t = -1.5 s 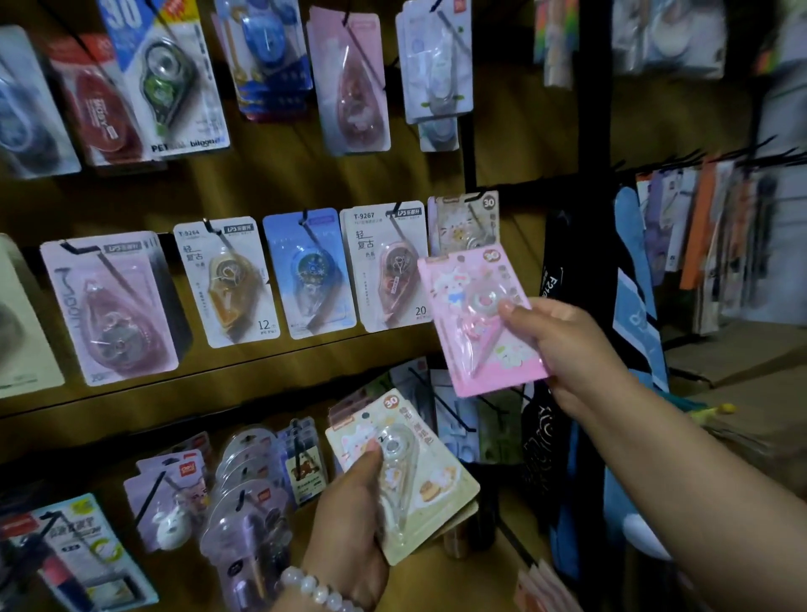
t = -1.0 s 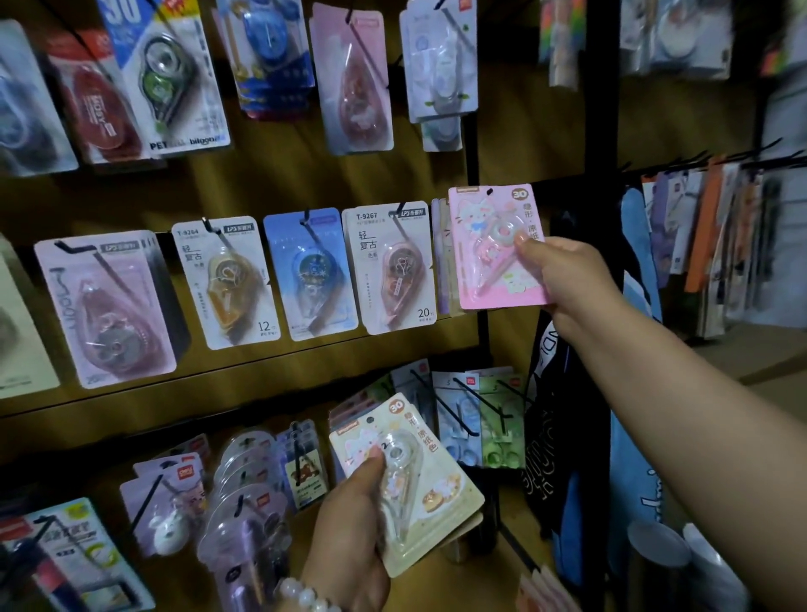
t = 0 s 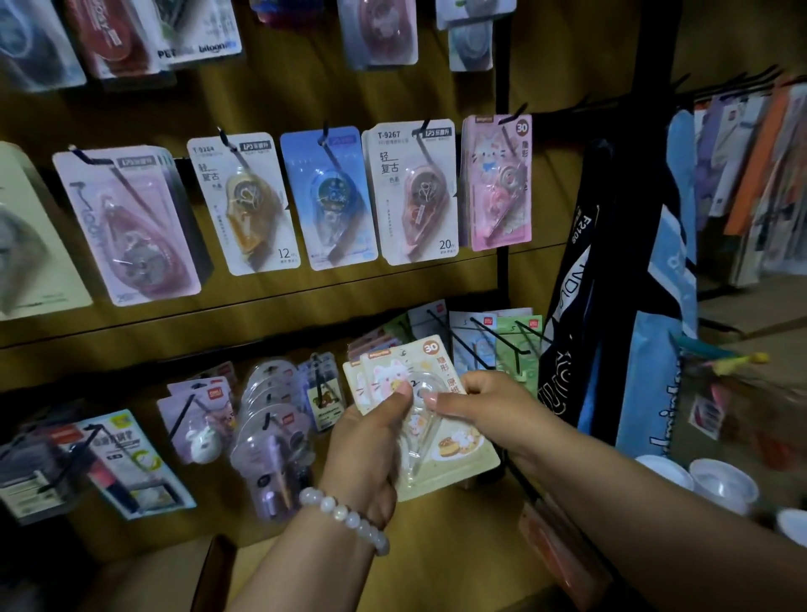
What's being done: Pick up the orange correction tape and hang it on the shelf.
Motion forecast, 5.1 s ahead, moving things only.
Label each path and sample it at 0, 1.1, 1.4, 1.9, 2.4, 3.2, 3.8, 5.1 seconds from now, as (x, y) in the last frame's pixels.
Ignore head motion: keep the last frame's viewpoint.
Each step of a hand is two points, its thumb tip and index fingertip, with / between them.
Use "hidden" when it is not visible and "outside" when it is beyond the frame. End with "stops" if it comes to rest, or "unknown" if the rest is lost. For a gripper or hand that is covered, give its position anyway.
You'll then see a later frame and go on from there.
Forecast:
yellow correction tape pack: (429, 416) (522, 174) (502, 178) (502, 181) (502, 181) hidden hidden hidden
yellow correction tape pack: (359, 389) (423, 408) (427, 410) (424, 405) (474, 347) (537, 168) (505, 177) (503, 207)
left hand: (415, 387)/(427, 388) (424, 396)/(428, 387) (428, 398)/(430, 390) (423, 395)/(428, 386) (414, 372)/(426, 383) (442, 380)/(438, 391) (439, 396)/(437, 407) (489, 509)/(476, 504)
right hand: (420, 401)/(430, 408) (535, 164)/(528, 173) (514, 167)/(518, 184) (479, 297)/(475, 329) (473, 338)/(468, 342) (544, 153)/(536, 167) (509, 165)/(512, 182) (551, 455)/(571, 484)

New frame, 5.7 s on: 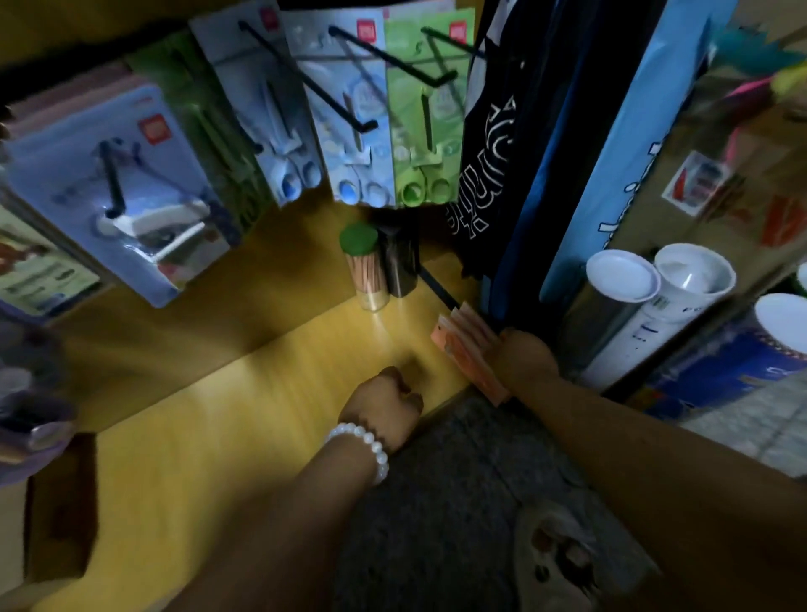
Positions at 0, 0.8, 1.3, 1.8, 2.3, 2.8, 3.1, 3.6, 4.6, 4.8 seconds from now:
orange correction tape pack: (468, 360) (408, 364) (398, 389) (384, 400) (332, 417) (240, 470) (161, 543) hidden hidden hidden
orange correction tape pack: (480, 328) (480, 328) (478, 337) (460, 351) (366, 359) (340, 409) (345, 425) (373, 443) hidden hidden
left hand: (416, 386)/(407, 383) (409, 382)/(377, 391) (405, 388)/(408, 391) (393, 398)/(396, 399) (350, 396)/(345, 399) (319, 382)/(326, 368) (330, 386)/(329, 352) (257, 402)/(360, 302) unknown
right hand: (496, 340)/(505, 337) (434, 374)/(440, 377) (505, 347)/(509, 348) (495, 362)/(493, 369) (412, 374)/(412, 373) (399, 403)/(401, 406) (356, 403)/(356, 394) (398, 362)/(372, 391) unknown

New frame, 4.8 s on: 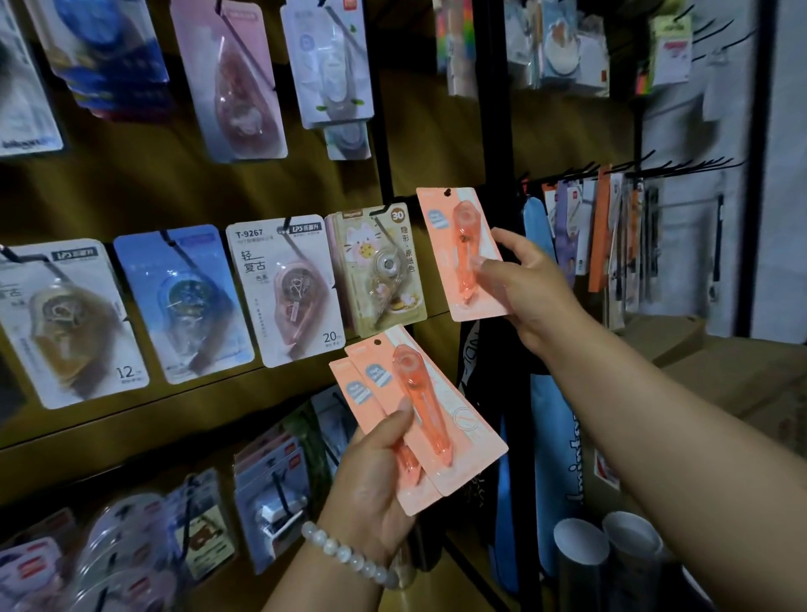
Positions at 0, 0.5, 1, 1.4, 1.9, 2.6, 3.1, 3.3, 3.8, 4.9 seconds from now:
orange correction tape pack: (425, 406) (429, 422) (443, 428) (479, 294) (461, 256) (428, 259) stops
orange correction tape pack: (366, 406) (370, 421) (373, 418) (404, 439) (409, 443) (398, 442) (406, 436) (430, 398) (470, 246) (441, 259)
orange correction tape pack: (464, 252) (425, 264) (425, 264) (425, 264) (425, 264) hidden hidden hidden hidden hidden
left hand: (423, 406)/(432, 389) (424, 422)/(433, 404) (435, 424)/(435, 406) (417, 414)/(433, 406) (413, 427)/(428, 410) (394, 419)/(412, 414) (377, 405)/(412, 398) (376, 398)/(418, 398) (377, 420)/(406, 419) (376, 430)/(401, 429)
right hand: (468, 259)/(483, 230) (436, 286)/(457, 274) (440, 412)/(461, 418) (483, 281)/(496, 253) (464, 242)/(473, 221) (431, 287)/(452, 270) (396, 455)/(415, 395) (427, 414)/(445, 355) (462, 254)/(488, 215) (434, 267)/(453, 230)

